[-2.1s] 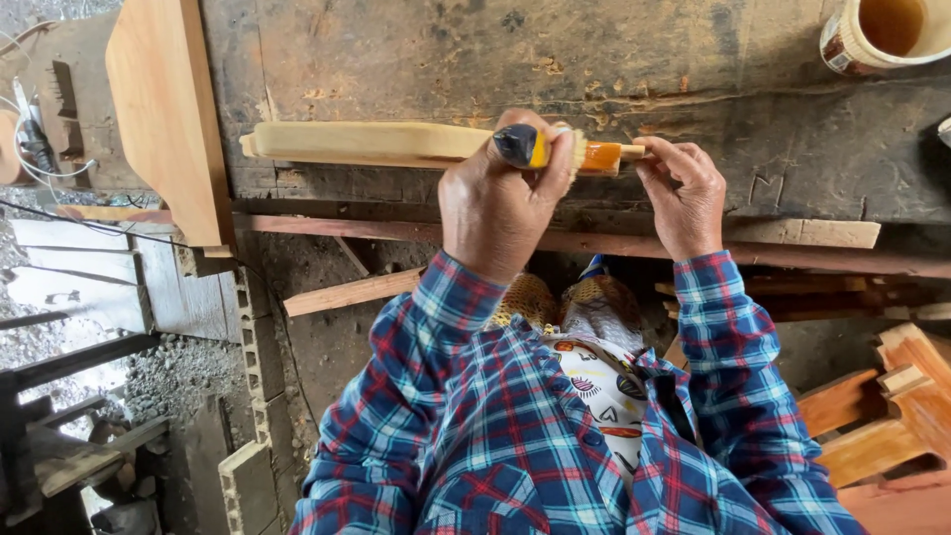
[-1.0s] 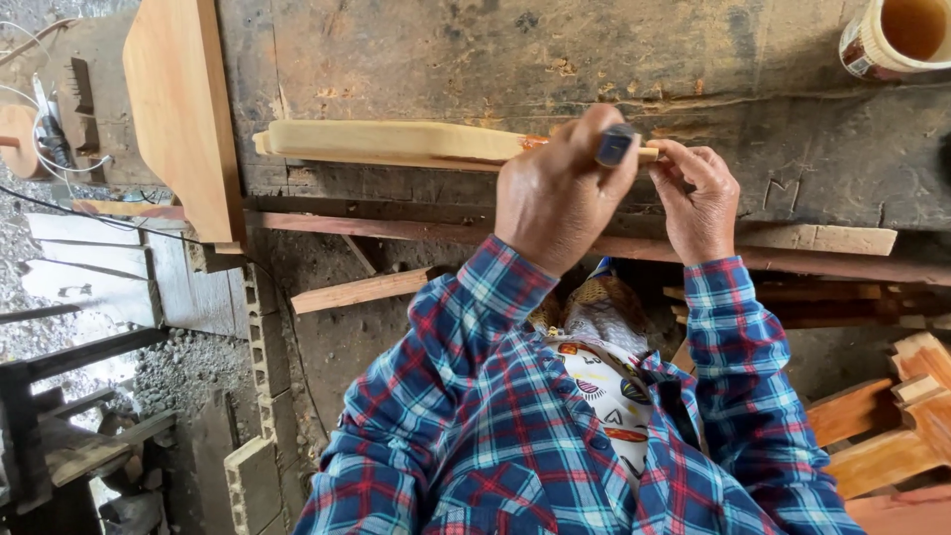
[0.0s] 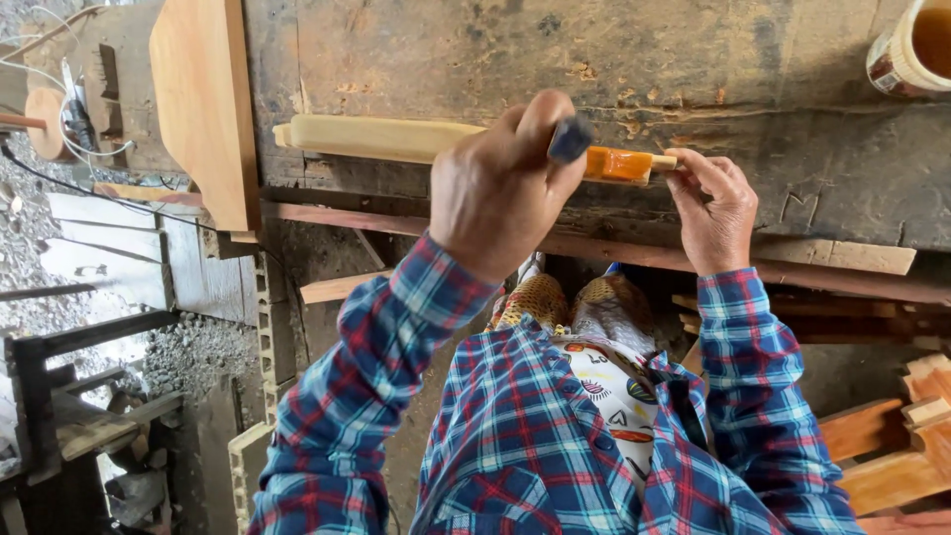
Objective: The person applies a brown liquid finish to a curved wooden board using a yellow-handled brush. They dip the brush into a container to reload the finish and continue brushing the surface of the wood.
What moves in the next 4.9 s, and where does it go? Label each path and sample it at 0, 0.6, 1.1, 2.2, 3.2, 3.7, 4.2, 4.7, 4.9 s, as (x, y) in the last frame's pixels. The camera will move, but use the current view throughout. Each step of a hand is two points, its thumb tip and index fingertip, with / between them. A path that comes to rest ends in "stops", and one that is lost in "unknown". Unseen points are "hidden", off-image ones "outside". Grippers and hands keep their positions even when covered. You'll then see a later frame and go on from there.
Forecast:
yellow-handled paintbrush: (568, 143) (474, 135) (347, 118) (200, 119) (188, 123) (437, 172) (611, 171) (596, 187) (579, 170)
curved wooden board: (446, 144) (473, 150) (484, 146) (460, 141) (475, 141) (468, 138) stops
left hand: (574, 123)/(552, 134) (505, 104)/(483, 124) (375, 78)/(366, 99) (209, 97)/(196, 99) (201, 103)/(198, 103) (466, 159)/(449, 160) (633, 160)/(615, 156) (609, 179)/(590, 150) (588, 170)/(566, 151)

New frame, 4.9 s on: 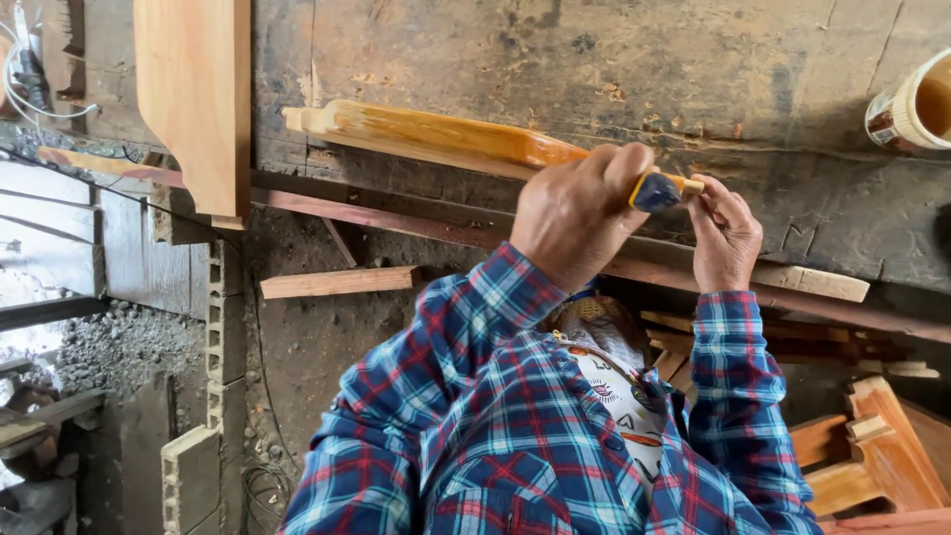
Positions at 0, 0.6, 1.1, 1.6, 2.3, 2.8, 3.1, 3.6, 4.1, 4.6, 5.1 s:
yellow-handled paintbrush: (648, 190) (448, 146) (203, 129) (254, 113) (214, 110) (230, 104) (202, 126) (218, 109) (215, 88) (194, 90) (203, 105)
curved wooden board: (487, 146) (500, 152) (501, 144) (515, 148) (538, 145) (552, 149) (547, 144) stops
left hand: (651, 191)/(642, 172) (473, 128)/(459, 142) (227, 101)/(224, 110) (256, 95)/(257, 98) (202, 91)/(203, 97) (211, 85)/(221, 96) (197, 107)/(200, 118) (217, 93)/(219, 101) (223, 77)/(217, 78) (198, 77)/(198, 82) (217, 96)/(208, 98)
right hand: (687, 198)/(698, 179) (688, 197)/(696, 181) (689, 196)/(697, 178) (693, 195)/(702, 181) (703, 200)/(721, 179) (703, 202)/(715, 181) (694, 208)/(704, 178) (674, 208)/(688, 178) stops

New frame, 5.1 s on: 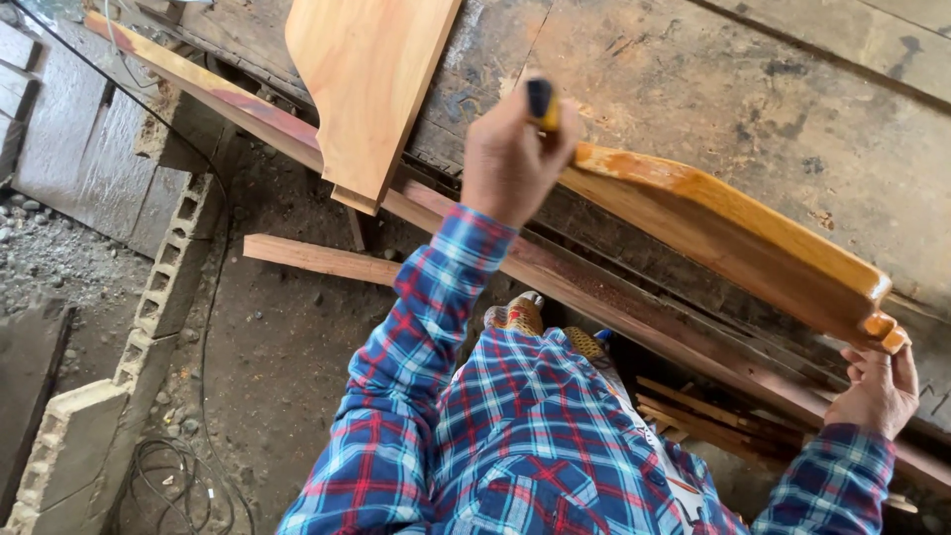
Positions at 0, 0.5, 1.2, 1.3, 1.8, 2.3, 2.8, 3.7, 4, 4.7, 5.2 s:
yellow-handled paintbrush: (545, 113) (586, 106) (589, 156) (553, 157) (627, 188) (582, 142) (627, 180) outside outside outside outside
curved wooden board: (719, 230) (730, 236) (731, 242) (724, 235) (721, 231) (723, 227) (723, 225) (624, 191) (637, 194) (651, 204) (668, 212)
left hand: (572, 111)/(561, 109) (614, 104)/(601, 109) (613, 147)/(603, 153) (569, 140)/(561, 151) (648, 171)/(636, 167) (595, 137)/(585, 137) (660, 163)/(640, 174) outside outside outside outside
right hand: (868, 344)/(884, 329) (875, 338)/(889, 326) (876, 341)/(891, 327) (871, 344)/(888, 326) (874, 339)/(893, 326) (868, 340)/(887, 324) (876, 336)/(888, 325) (836, 330)/(850, 327) (852, 336)/(859, 333) (871, 336)/(865, 336) (882, 338)/(886, 323)

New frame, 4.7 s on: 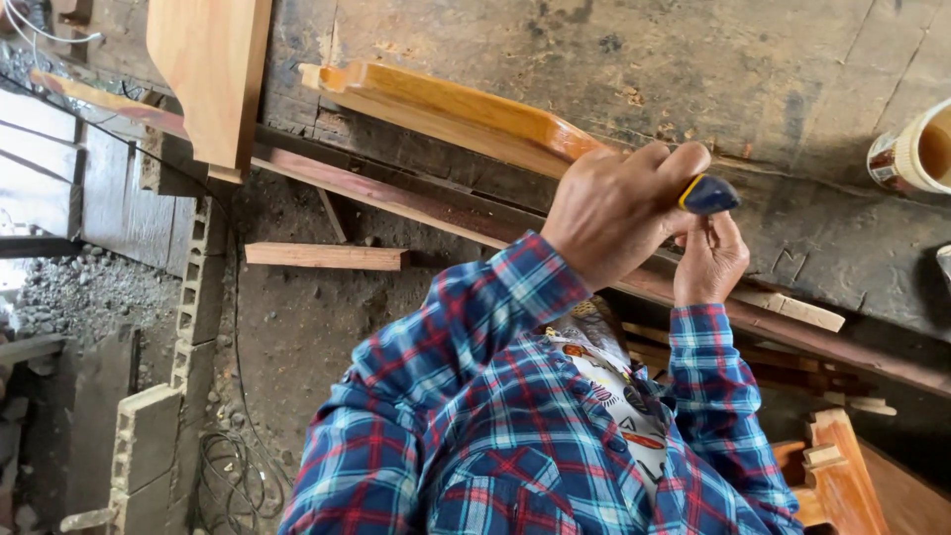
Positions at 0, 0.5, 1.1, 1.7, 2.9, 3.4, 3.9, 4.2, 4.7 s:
yellow-handled paintbrush: (698, 195) (498, 108) (269, 75) (231, 49) (200, 45) (188, 50) (186, 32) (224, 39) (225, 31)
curved wooden board: (498, 129) (513, 134) (544, 138) (467, 130) stops
left hand: (710, 207)/(686, 169) (521, 102)/(508, 103) (255, 51)/(255, 66) (223, 21)/(229, 36) (209, 35)/(203, 39) (201, 42)/(193, 52) (199, 25)/(200, 37) (230, 31)/(227, 28) (233, 25)/(233, 41)
right hand: (696, 209)/(691, 210) (698, 208)/(702, 191) (718, 229)/(732, 206) (663, 234)/(664, 221) (592, 243)/(592, 249) (584, 242)/(587, 231) (520, 243)/(524, 224) stops

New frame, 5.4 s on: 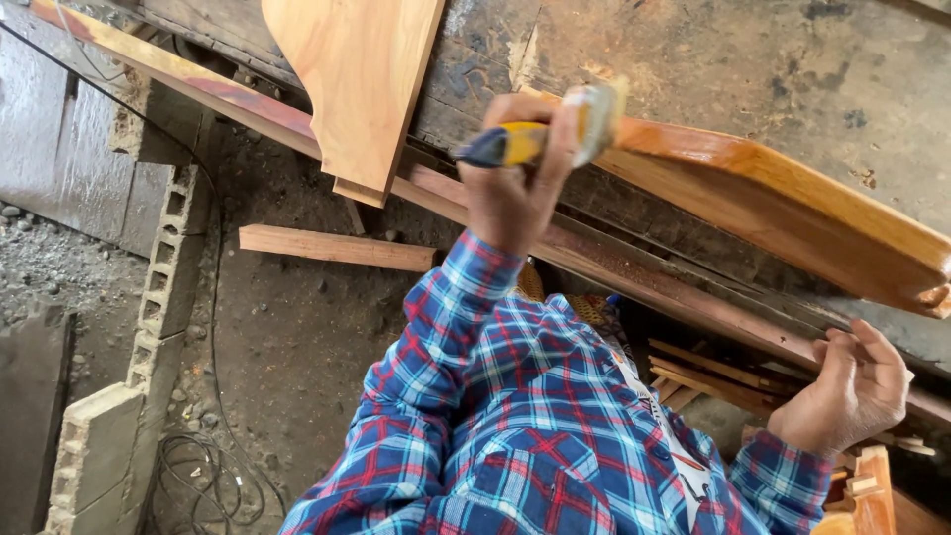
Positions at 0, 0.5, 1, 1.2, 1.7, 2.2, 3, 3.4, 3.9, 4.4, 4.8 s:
yellow-handled paintbrush: (547, 137) (583, 152) (682, 195) (542, 149) (509, 198) (489, 117) (478, 144) (484, 135) (501, 101) (524, 79) (528, 82)
curved wooden board: (755, 201) (755, 201) (755, 201) (755, 201) (755, 201) (766, 209) (714, 261) (722, 253) (736, 214) (757, 184) (750, 180)
left hand: (562, 112)/(556, 120) (609, 132)/(597, 147) (691, 175)/(677, 172) (558, 130)/(548, 139) (504, 172)/(498, 186) (521, 92)/(508, 119) (527, 121)/(480, 138) (522, 109)/(491, 128) (540, 72)/(510, 98) (567, 50)/(527, 70) (572, 52)/(539, 76)
right hand: (840, 340)/(852, 324) (846, 353)/(859, 335) (902, 371)/(919, 361) (949, 380)/outside outside/(950, 308) (936, 280)/(920, 319) (900, 310)/(904, 339) (919, 305)/(922, 329) (949, 269)/(933, 280) outside outside/(950, 245)

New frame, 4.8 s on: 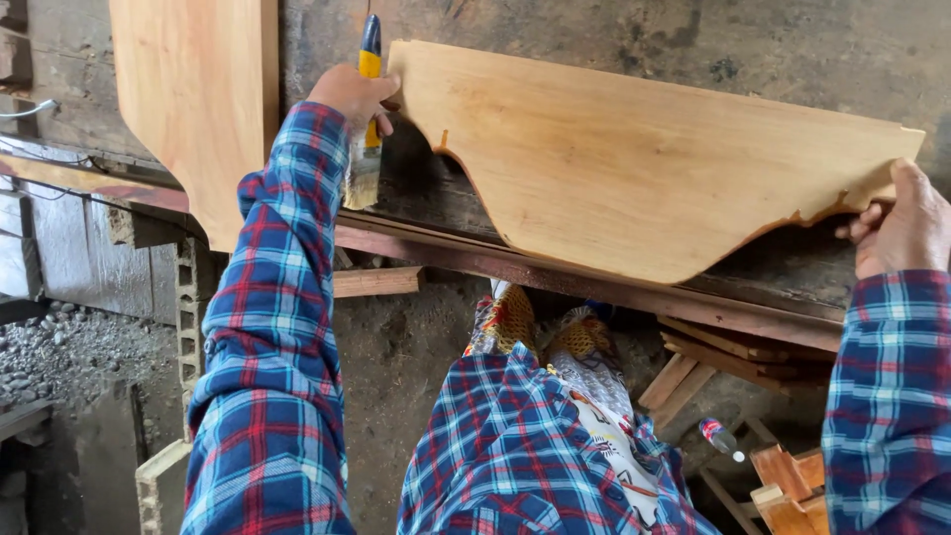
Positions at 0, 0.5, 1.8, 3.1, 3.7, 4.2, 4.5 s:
yellow-handled paintbrush: (367, 119) (335, 66) (847, 207) (905, 199) (775, 227) (645, 292) (793, 243)
left hand: (398, 79)/(381, 109) (363, 59)/(353, 113) (874, 203)/(860, 197) (918, 200)/(900, 200) (792, 218)/(771, 218) (656, 281)/(649, 285) (807, 243)/(792, 244)
right hand: (902, 163)/(887, 177) (901, 153)/(875, 195) outside/(950, 297) outside outside stops

